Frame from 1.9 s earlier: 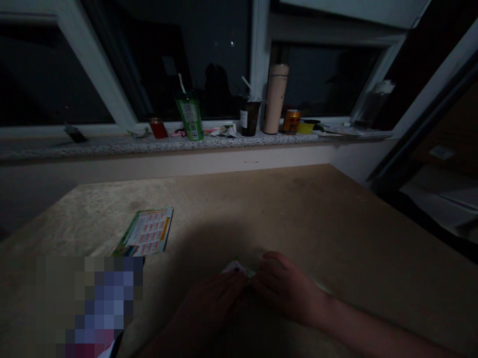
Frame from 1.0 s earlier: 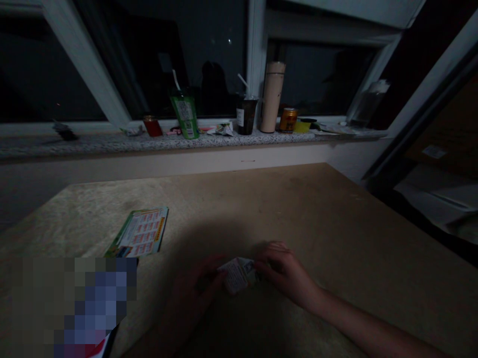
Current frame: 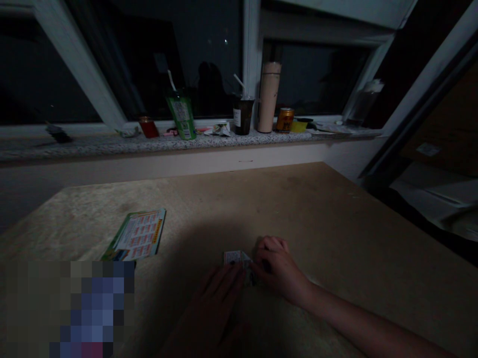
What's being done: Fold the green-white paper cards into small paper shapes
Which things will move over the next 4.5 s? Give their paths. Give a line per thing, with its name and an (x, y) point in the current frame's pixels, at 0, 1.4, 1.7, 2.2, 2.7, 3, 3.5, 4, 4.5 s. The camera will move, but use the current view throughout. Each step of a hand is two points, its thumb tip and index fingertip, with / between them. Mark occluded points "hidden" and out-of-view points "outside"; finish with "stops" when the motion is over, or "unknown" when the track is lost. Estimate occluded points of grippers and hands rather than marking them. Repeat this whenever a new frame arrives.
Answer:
small folded green-white paper: (240, 266) (238, 266) (241, 276) (238, 282) (238, 278) stops
left hand: (239, 319)/(250, 273) (241, 331)/(247, 270) (238, 331)/(242, 267) (229, 298)/(240, 263) (228, 280)/(239, 258) (228, 282)/(239, 259) (228, 281)/(242, 259) stops
right hand: (254, 265)/(260, 269) (249, 292)/(236, 273) (250, 301)/(234, 276) (249, 304)/(231, 279) (249, 308)/(232, 275) (249, 308)/(234, 276) (248, 313)/(232, 274) (251, 313)/(233, 275) (251, 290)/(240, 275)

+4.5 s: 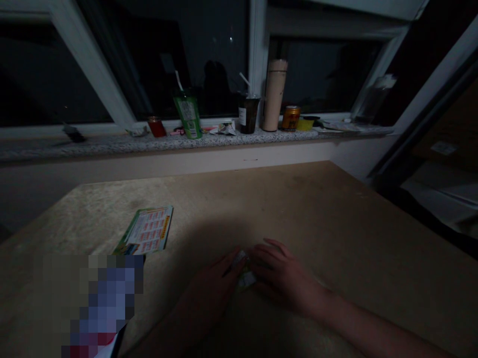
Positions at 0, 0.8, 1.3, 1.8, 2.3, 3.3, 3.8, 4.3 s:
left hand: (230, 277)/(249, 259) (230, 280)/(249, 262) (230, 277)/(248, 260) (229, 277)/(247, 258) (226, 277)/(245, 259) (238, 287)/(247, 260) (239, 303)/(247, 264) (237, 287)/(245, 260)
right hand: (255, 286)/(245, 271) (254, 293)/(247, 287) (254, 288)/(246, 286) (251, 294)/(242, 253) (252, 297)/(244, 260) (256, 298)/(252, 297) (253, 295)/(254, 300) (249, 301)/(250, 287)

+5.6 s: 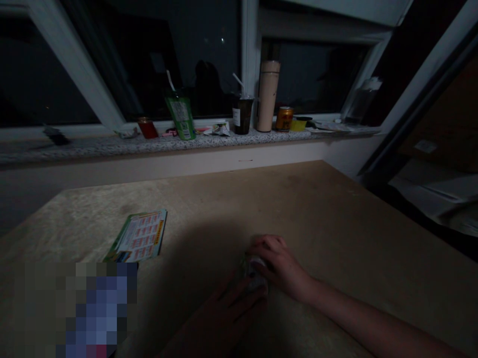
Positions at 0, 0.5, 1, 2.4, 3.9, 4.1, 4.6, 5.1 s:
left hand: (246, 326)/(273, 304) (216, 288)/(244, 276) (215, 278)/(237, 269) (242, 343)/(258, 283) (243, 341)/(258, 287) (246, 345)/(258, 287) (246, 344)/(260, 288) (248, 340)/(261, 289)
right hand: (256, 262)/(246, 255) (254, 270)/(242, 264) (255, 301)/(243, 272) (256, 268)/(263, 262) (252, 261)/(258, 260) stops

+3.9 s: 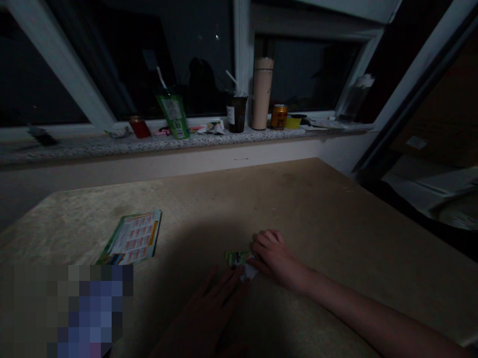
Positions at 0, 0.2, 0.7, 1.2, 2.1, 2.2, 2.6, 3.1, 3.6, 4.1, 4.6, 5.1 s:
left hand: (239, 339)/(253, 285) (242, 342)/(254, 285) (242, 341)/(256, 286) (244, 338)/(257, 287) (254, 345)/(261, 285) (255, 346)/(261, 285) (254, 347)/(263, 284) (255, 351)/(258, 285) (255, 345)/(261, 284) (254, 343)/(258, 279) (260, 337)/(263, 276) (258, 334)/(262, 274)
right hand: (248, 260)/(254, 258) (248, 258)/(253, 256) (249, 257)/(253, 256) (248, 256)/(252, 256) (254, 273)/(258, 259) (254, 273)/(258, 259) (259, 267)/(260, 256) (261, 260)/(262, 255) (265, 257)/(262, 257) (264, 256)/(262, 258) (265, 260)/(259, 261) (260, 265)/(257, 262)

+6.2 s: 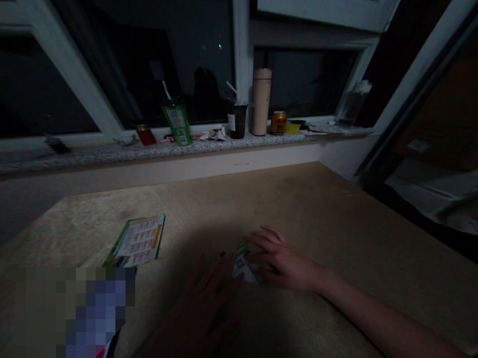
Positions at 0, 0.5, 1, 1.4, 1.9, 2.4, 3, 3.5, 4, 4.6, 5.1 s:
small folded green-white paper: (244, 266) (243, 272) (239, 281) (240, 282) (242, 279) (239, 281) (241, 280) (239, 281) (241, 280) stops
left hand: (231, 314)/(245, 279) (227, 299)/(237, 269) (223, 290)/(237, 266) (224, 290)/(237, 273) (222, 293)/(239, 287) (234, 294)/(236, 278) (235, 294)/(239, 276) (235, 302)/(239, 274) (236, 294)/(240, 275) (235, 284)/(238, 276) (233, 284)/(237, 275)
right hand: (260, 275)/(247, 264) (258, 289)/(251, 278) (255, 313)/(236, 291) (252, 303)/(236, 278) (252, 299)/(246, 285) (253, 299)/(257, 285) (254, 302)/(248, 283) (254, 292)/(251, 289) (255, 293)/(259, 288) (257, 292)/(267, 286) (259, 281)/(266, 285)

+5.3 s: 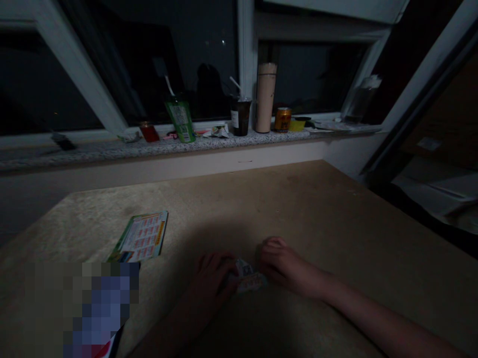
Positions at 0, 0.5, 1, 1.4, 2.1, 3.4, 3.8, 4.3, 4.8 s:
left hand: (234, 278)/(239, 273) (234, 273)/(240, 274) (230, 275)/(240, 267) (248, 328)/(257, 287) (255, 340)/(247, 283) (247, 324)/(249, 281) (251, 328)/(250, 281) (250, 323)/(250, 280) (246, 323)/(247, 283)
right hand: (258, 270)/(263, 276) (246, 274)/(251, 269) (251, 269)/(252, 271) (250, 269)/(252, 271) (251, 269)/(253, 270) (272, 301)/(257, 279) (273, 289)/(261, 281) (272, 324)/(249, 275) (270, 327)/(248, 280)

